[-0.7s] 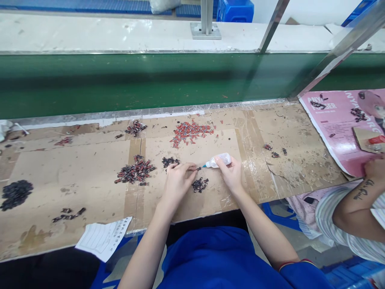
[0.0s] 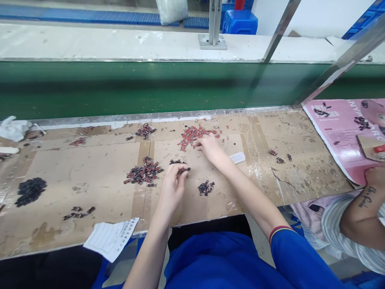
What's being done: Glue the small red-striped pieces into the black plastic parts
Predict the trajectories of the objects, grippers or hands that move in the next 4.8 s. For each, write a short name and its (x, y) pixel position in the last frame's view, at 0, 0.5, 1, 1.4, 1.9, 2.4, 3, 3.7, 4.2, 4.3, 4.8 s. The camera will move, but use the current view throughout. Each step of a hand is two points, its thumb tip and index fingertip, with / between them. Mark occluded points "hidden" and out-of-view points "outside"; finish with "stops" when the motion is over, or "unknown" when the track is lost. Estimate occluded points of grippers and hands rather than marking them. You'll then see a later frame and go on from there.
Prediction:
small glue bottle with teal nozzle: (237, 158) (237, 158) (237, 158) (237, 158) (237, 158) (237, 158) (237, 158) (236, 165) (254, 169) (250, 174) (235, 181)
small black plastic part: (188, 169) (187, 167) (199, 173) (206, 179) (211, 179) (213, 176) (229, 174) hidden hidden hidden hidden
small red-striped piece: hidden (196, 151) (202, 172) (207, 178) (212, 179) (214, 175) (230, 175) hidden hidden hidden hidden
left hand: (185, 171)/(188, 170) (187, 170)/(188, 166) (202, 177)/(202, 174) (210, 182)/(208, 180) (214, 183)/(212, 180) (216, 178)/(214, 177) (227, 180)/(222, 177) (194, 183)/(198, 183) (210, 184)/(212, 186) stops
right hand: (198, 147)/(197, 149) (196, 152)/(195, 156) (208, 167)/(201, 174) (212, 177)/(204, 183) (218, 180)/(209, 185) (215, 179)/(213, 177) (236, 175)/(233, 174) (237, 168)/(237, 161) (253, 168)/(252, 168) (248, 172)/(248, 175) (229, 179)/(228, 181)

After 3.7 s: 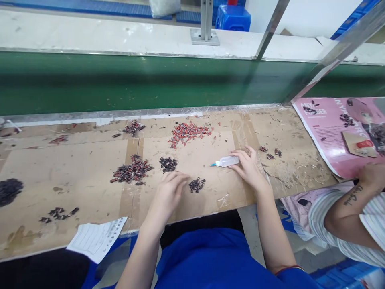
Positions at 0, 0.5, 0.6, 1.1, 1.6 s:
small glue bottle with teal nozzle: (227, 161) (244, 164) (240, 169) (225, 177) (226, 176)
left hand: (185, 180)/(189, 180) (201, 180)/(203, 183) stops
right hand: (229, 164)/(228, 157) (243, 164)/(243, 164) (238, 167)/(239, 171) (219, 175)/(220, 177) (221, 173)/(220, 176)

